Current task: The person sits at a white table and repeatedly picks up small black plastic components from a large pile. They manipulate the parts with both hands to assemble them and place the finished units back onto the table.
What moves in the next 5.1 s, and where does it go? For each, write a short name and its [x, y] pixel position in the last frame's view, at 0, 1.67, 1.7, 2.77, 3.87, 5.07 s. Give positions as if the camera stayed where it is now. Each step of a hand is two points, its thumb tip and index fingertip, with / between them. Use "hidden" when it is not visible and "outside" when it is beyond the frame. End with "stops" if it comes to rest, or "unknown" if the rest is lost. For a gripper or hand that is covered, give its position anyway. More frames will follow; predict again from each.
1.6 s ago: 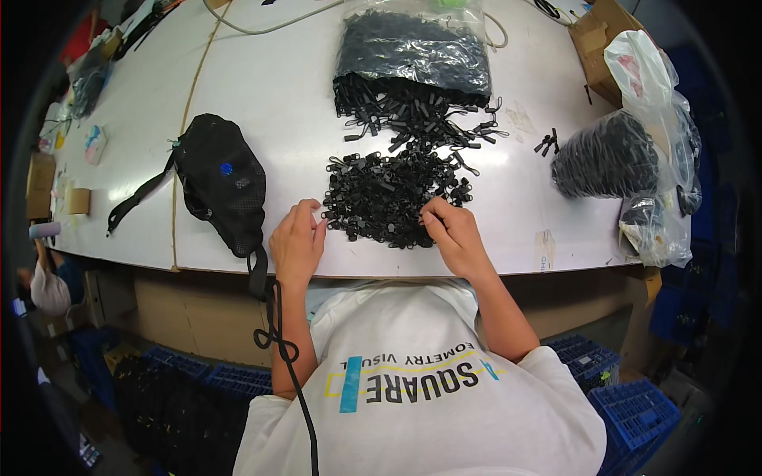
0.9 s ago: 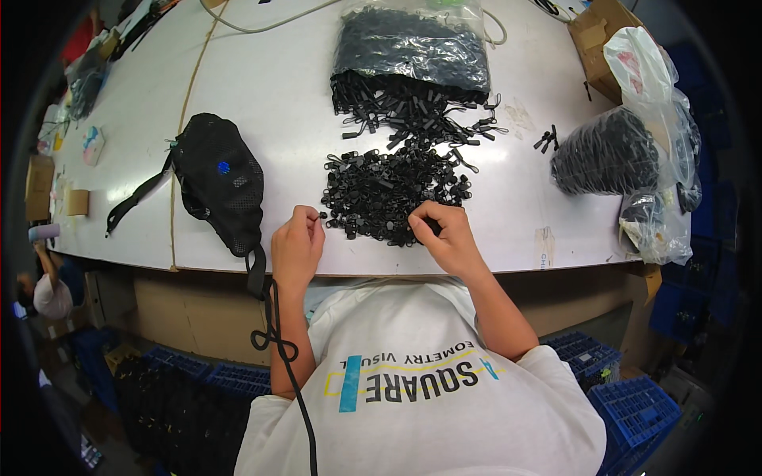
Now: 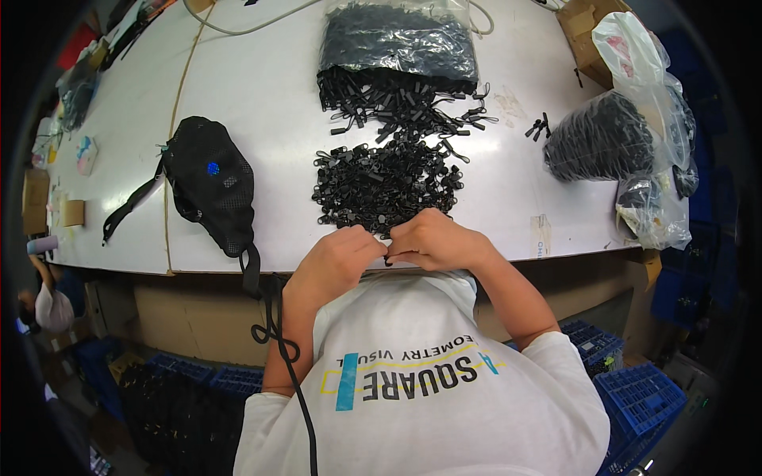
black corded zipper pull: [393, 255] [396, 242] [395, 242] [399, 243] [412, 243] [539, 150]
small black zipper slider: [387, 261] [384, 237] [384, 236] [392, 239] [393, 238] hidden
left hand: [371, 256]/[379, 252] [378, 238]/[382, 228] [375, 240]/[381, 229] [388, 246]/[387, 238] [395, 236]/[388, 237] [318, 175]/[321, 187]
right hand: [397, 259]/[395, 256] [389, 250]/[397, 242] [389, 249]/[397, 242] [393, 250]/[404, 243] [394, 245]/[406, 250] [525, 163]/[516, 182]

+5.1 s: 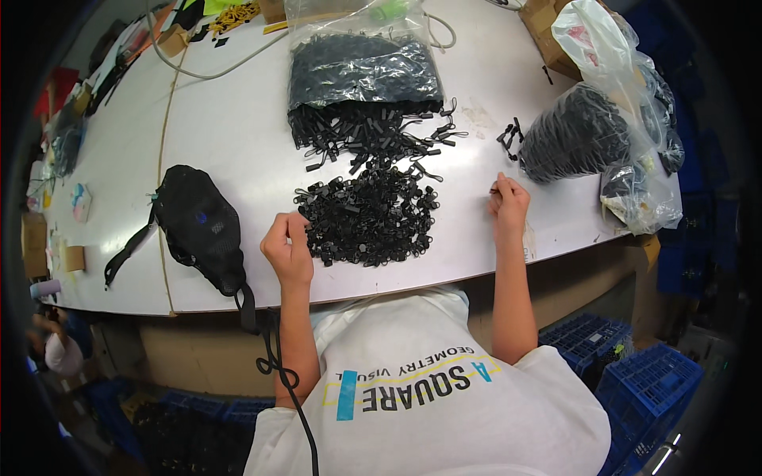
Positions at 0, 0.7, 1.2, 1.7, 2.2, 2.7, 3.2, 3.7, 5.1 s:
black corded zipper pull: hidden hidden hidden hidden hidden [418, 184] [425, 177] [434, 216] [400, 245]
small black zipper slider: hidden hidden hidden hidden hidden hidden hidden [306, 255] [321, 267]
left hand: [298, 213]/[303, 223] [356, 200]/[345, 182] [373, 184]/[365, 161] [370, 195]/[370, 177] [379, 205]/[381, 190] [371, 198]/[366, 189] [326, 252]/[317, 248] [319, 265]/[303, 261] [325, 267]/[318, 267]
right hand: [500, 172]/[493, 192] [413, 189]/[397, 177] [406, 180]/[396, 170] [415, 181]/[404, 168] [415, 202]/[399, 185] [440, 177]/[432, 169] [434, 187]/[432, 182] [423, 213]/[422, 216] [392, 244]/[390, 241]

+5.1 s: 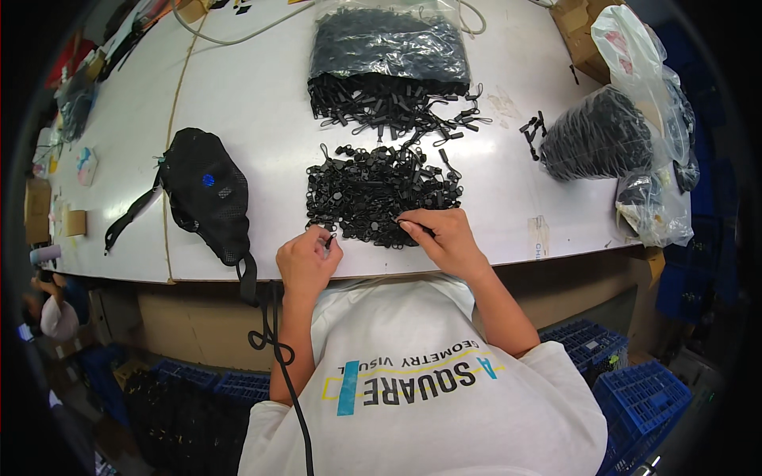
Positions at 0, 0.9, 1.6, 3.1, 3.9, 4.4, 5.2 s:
black corded zipper pull: [414, 225] [394, 229] [385, 230] [389, 249] [393, 243] [388, 262] [387, 264]
small black zipper slider: [329, 242] [384, 228] [379, 227] [379, 240] [386, 243] [382, 257] [378, 260]
left hand: [333, 242]/[326, 242] [380, 228]/[378, 226] [376, 225]/[369, 229] [371, 239]/[376, 231] [381, 249]/[385, 235] [384, 261]/[379, 257] [375, 259]/[363, 260]
right hand: [406, 224]/[404, 220] [400, 232]/[397, 229] [402, 241]/[393, 227] [381, 255]/[392, 250] [394, 251]/[405, 248] [388, 268]/[399, 263] [389, 273]/[401, 270]

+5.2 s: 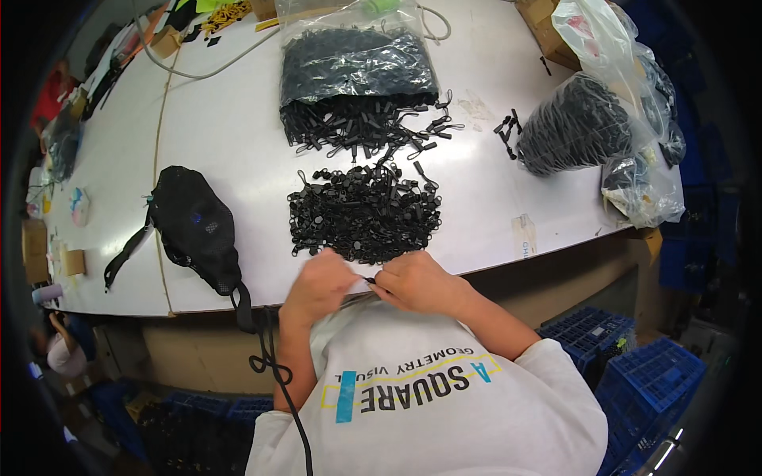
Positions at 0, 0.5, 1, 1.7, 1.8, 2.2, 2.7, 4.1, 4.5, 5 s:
black corded zipper pull: hidden hidden [465, 220] [411, 245] [398, 247] [370, 258] [372, 260] [365, 277] [371, 270] [371, 284]
small black zipper slider: hidden hidden [296, 253] [313, 259] [328, 263] [364, 258] [367, 259] [356, 271] [366, 266] [363, 281]
left hand: [361, 277]/[349, 280] [330, 254]/[325, 258] [311, 262]/[291, 254] [314, 261]/[309, 260] [327, 264]/[325, 261] [361, 259]/[356, 264] [365, 259]/[359, 271] [347, 275]/[356, 264] [357, 271]/[361, 261] [371, 284]/[361, 280]
right hand: [376, 289]/[387, 285] [434, 214]/[438, 215] [458, 207]/[450, 200] [394, 243]/[399, 248] [387, 248]/[393, 251] [374, 259]/[374, 256] [376, 275]/[376, 271] [364, 283]/[372, 276] [372, 279]/[381, 275] [367, 293]/[379, 288]

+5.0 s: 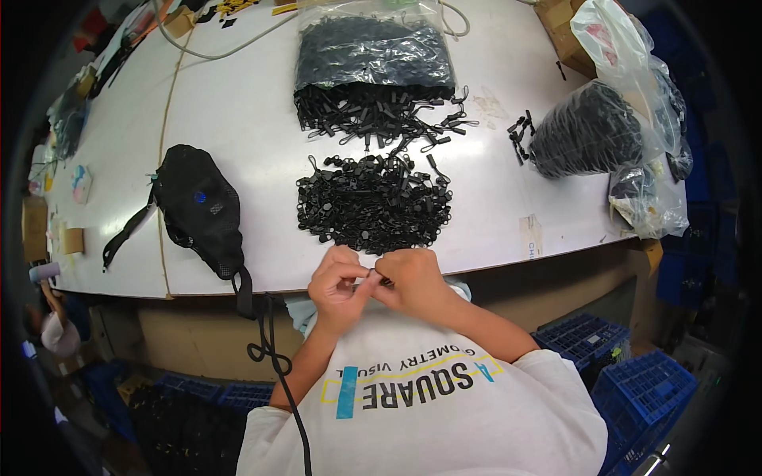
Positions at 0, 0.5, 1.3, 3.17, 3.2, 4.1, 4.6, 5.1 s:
black corded zipper pull: [377, 275] [387, 257] [387, 273] hidden hidden hidden hidden hidden
small black zipper slider: [370, 271] [383, 255] [374, 272] hidden hidden hidden hidden hidden
black corded zipper pull: hidden hidden hidden [437, 117] [436, 119] [375, 252] [359, 265] [358, 255]
small black zipper slider: hidden hidden hidden [326, 241] [327, 245] [321, 248] [335, 250] [352, 252]
left hand: [377, 274]/[368, 270] [377, 256]/[378, 251] [367, 273]/[355, 276] [340, 243]/[324, 241] [338, 244]/[323, 242] [318, 257]/[311, 256] [330, 257]/[325, 253] [350, 258]/[348, 255]
right hand: [373, 284]/[386, 279] [383, 273]/[393, 272] [391, 280]/[399, 271] [440, 121]/[434, 110] [438, 120]/[432, 110] [381, 252]/[382, 249] [366, 270]/[368, 266] [374, 268]/[363, 252]

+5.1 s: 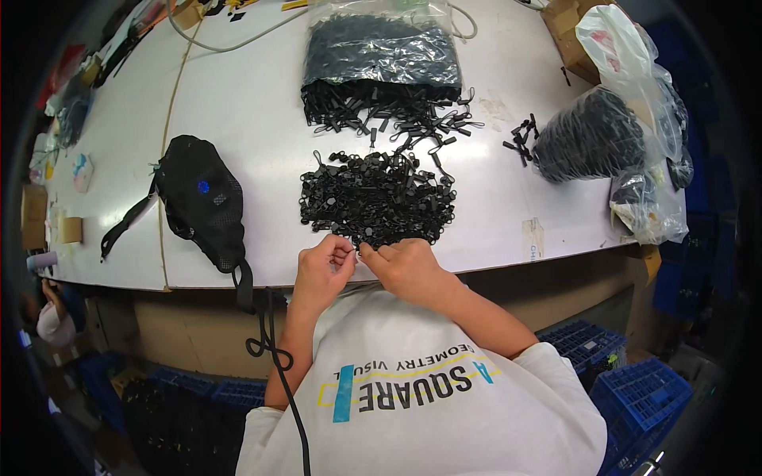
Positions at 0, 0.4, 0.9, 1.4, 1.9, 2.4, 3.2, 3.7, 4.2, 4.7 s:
black corded zipper pull: [361, 252] [365, 251] [376, 250] [377, 244] [384, 251] [374, 250] [380, 260] [382, 262] [397, 266] hidden
small black zipper slider: [355, 249] [360, 250] [371, 248] [371, 240] [376, 244] [369, 248] [374, 255] [373, 257] [382, 270] hidden
left hand: [352, 255]/[350, 252] [358, 252]/[355, 254] [370, 244]/[363, 251] [371, 238]/[372, 257] [371, 238]/[378, 236] [364, 255]/[368, 245] [377, 259]/[373, 255] [371, 255]/[369, 253] [368, 269]/[357, 269] [341, 250]/[318, 242]
right hand: [377, 265]/[365, 249] [378, 266]/[378, 261] [375, 255]/[387, 256] [375, 251]/[379, 247] [377, 261]/[384, 255] [374, 261]/[384, 255] [376, 264]/[389, 260] [380, 268]/[397, 269] [412, 272]/[422, 263] [440, 152]/[459, 124]

